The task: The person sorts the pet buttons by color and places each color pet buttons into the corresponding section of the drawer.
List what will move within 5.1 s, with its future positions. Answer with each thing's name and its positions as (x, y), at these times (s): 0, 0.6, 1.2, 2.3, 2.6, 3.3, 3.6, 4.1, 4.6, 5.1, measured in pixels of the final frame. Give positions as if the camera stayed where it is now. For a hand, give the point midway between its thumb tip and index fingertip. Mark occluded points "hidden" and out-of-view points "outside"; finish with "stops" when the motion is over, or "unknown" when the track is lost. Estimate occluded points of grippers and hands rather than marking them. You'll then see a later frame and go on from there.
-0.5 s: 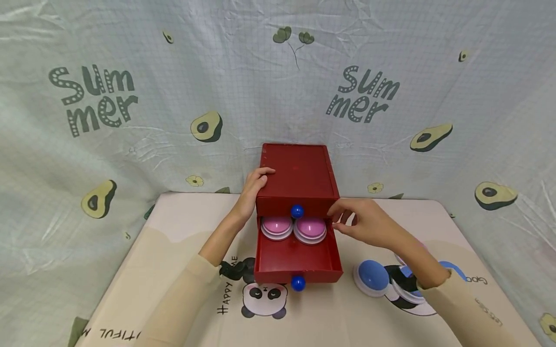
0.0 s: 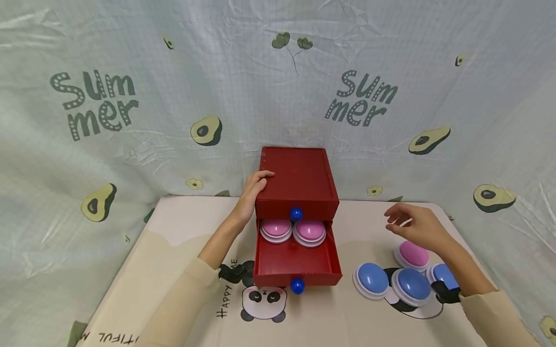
pink pet button: (413, 254) (413, 254) (412, 255) (410, 254) (410, 254) (400, 241) (392, 239) (384, 238) (367, 240) (338, 242)
right hand: (382, 223) (403, 247) (403, 255) (400, 253) (400, 251) (387, 239) (379, 237) (369, 235) (351, 236) (323, 240)

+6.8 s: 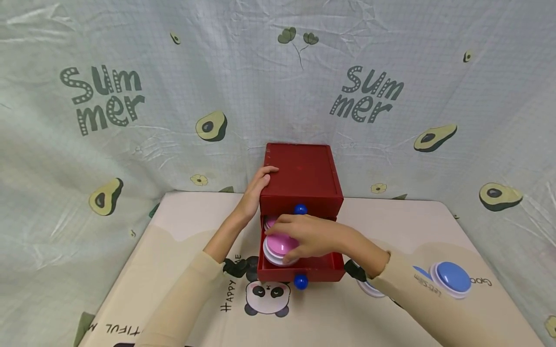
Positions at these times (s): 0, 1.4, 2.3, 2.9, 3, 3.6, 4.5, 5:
right hand: (271, 250) (272, 257) (273, 254) (284, 241) (290, 238) (339, 244) (339, 286) (306, 305)

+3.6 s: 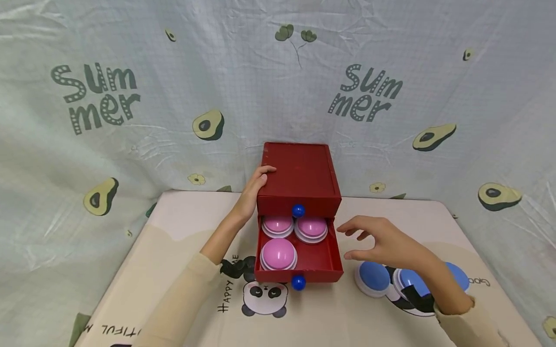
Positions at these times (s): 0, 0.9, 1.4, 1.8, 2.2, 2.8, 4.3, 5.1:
red drawer with blue knob: (299, 254) (299, 254) (299, 254) (299, 254) (299, 255) (299, 253) (296, 232) (297, 225)
right hand: (337, 245) (337, 287) (304, 306) (285, 295) (284, 292) (283, 288) (282, 246) (283, 235)

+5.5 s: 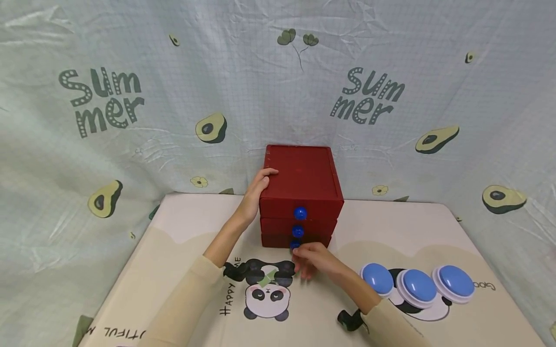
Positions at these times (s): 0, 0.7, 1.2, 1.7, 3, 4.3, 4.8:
red drawer with blue knob: (296, 242) (296, 242) (296, 243) (296, 243) (297, 254) (296, 272) (296, 274)
right hand: (289, 257) (285, 248) (284, 249) (284, 249) (285, 272) (290, 322) (355, 268)

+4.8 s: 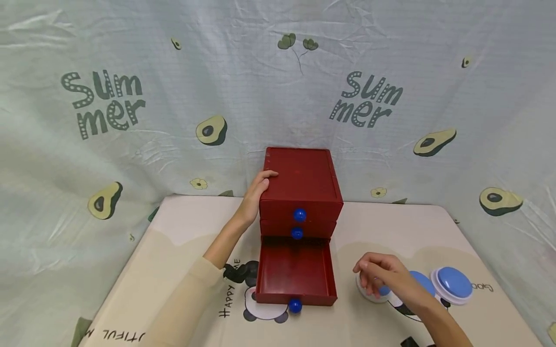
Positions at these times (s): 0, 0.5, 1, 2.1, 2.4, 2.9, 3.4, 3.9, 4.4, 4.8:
blue pet button: (374, 283) (374, 283) (374, 282) (341, 261) (318, 261) (295, 266) (282, 264) (278, 264) stops
right hand: (355, 269) (364, 269) (361, 282) (329, 262) (307, 263) (285, 269) (273, 266) (269, 265) stops

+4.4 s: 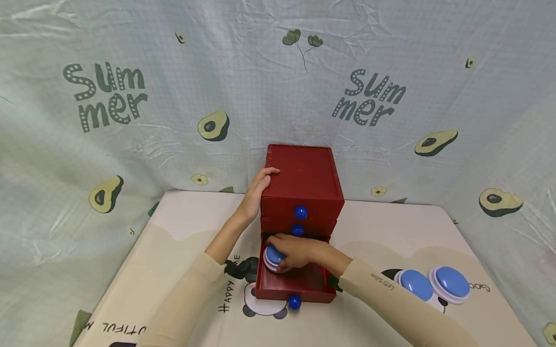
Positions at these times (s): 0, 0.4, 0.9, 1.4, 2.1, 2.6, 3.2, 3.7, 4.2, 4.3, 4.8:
blue pet button: (277, 257) (278, 257) (279, 256) (279, 254) (279, 247) (279, 251) (280, 252) (281, 253) (281, 247) stops
right hand: (267, 258) (270, 258) (280, 264) (278, 272) (279, 271) (283, 278) (290, 296) (275, 279) (273, 275) (275, 277) (316, 261)

